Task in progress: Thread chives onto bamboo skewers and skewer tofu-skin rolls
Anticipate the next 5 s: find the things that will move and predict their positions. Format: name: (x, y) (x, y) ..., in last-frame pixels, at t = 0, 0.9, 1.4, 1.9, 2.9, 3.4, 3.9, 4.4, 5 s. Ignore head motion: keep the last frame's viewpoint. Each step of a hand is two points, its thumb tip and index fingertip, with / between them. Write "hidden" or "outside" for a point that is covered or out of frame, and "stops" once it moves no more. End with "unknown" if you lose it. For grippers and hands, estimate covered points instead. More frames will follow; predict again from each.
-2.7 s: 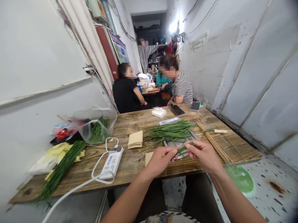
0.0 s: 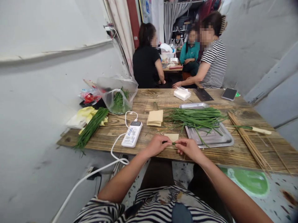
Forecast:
right hand: (174, 145)/(174, 144) (176, 145)/(174, 147) (174, 150)/(175, 151) (174, 148)/(176, 151) (177, 149)/(178, 151) (177, 146)/(177, 149) (177, 147)/(175, 142) (177, 144)/(175, 146) (178, 143)/(177, 146)

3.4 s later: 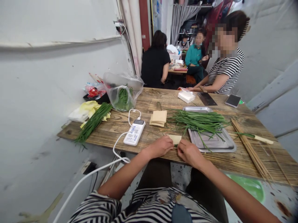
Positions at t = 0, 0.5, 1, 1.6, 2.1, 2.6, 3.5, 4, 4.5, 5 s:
right hand: (179, 148)/(179, 151) (179, 149)/(177, 144) (179, 146)/(177, 148) (180, 145)/(179, 148) (181, 145)/(180, 149) (178, 149)/(177, 150) (179, 148)/(178, 153) (177, 148)/(178, 152) (177, 147)/(176, 151) (177, 147)/(177, 149)

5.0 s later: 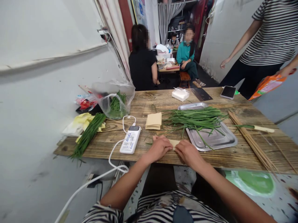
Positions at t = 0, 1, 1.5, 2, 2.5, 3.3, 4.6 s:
left hand: (174, 147)/(173, 150) (172, 149)/(172, 149) (173, 147)/(174, 149) (172, 147)/(173, 148) (173, 144)/(174, 147) (174, 142)/(172, 147) (176, 143)/(175, 144)
right hand: (176, 148)/(176, 151) (175, 149)/(177, 152) (175, 148)/(176, 151) (174, 146)/(176, 150) (176, 149)/(174, 147) (176, 145)/(175, 147) (176, 142)/(176, 144)

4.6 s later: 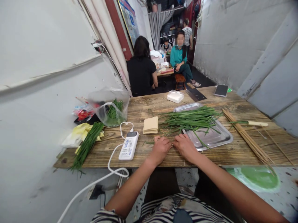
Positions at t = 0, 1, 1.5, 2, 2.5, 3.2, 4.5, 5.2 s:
bamboo skewer with tofu-skin roll: (258, 124) (259, 125) (270, 119) (233, 139) (185, 164) (183, 159) (182, 159) (181, 157)
right hand: (173, 144)/(174, 147) (273, 143)/(271, 146) (289, 137)/(289, 138) unknown

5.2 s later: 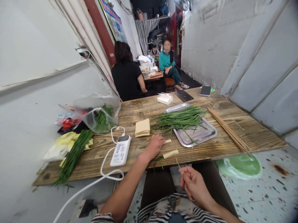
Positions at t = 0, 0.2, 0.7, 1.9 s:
bamboo skewer with tofu-skin roll: (172, 154) (171, 153) (171, 152) (168, 144)
right hand: (179, 169)/(180, 174) (179, 169)/(179, 173) (177, 167)/(178, 172) (169, 156)/(172, 158)

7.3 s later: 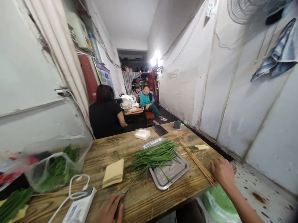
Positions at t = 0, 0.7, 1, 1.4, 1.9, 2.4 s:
right hand: (211, 162)/(213, 164) (206, 164)/(209, 169) (211, 170)/(210, 170) unknown

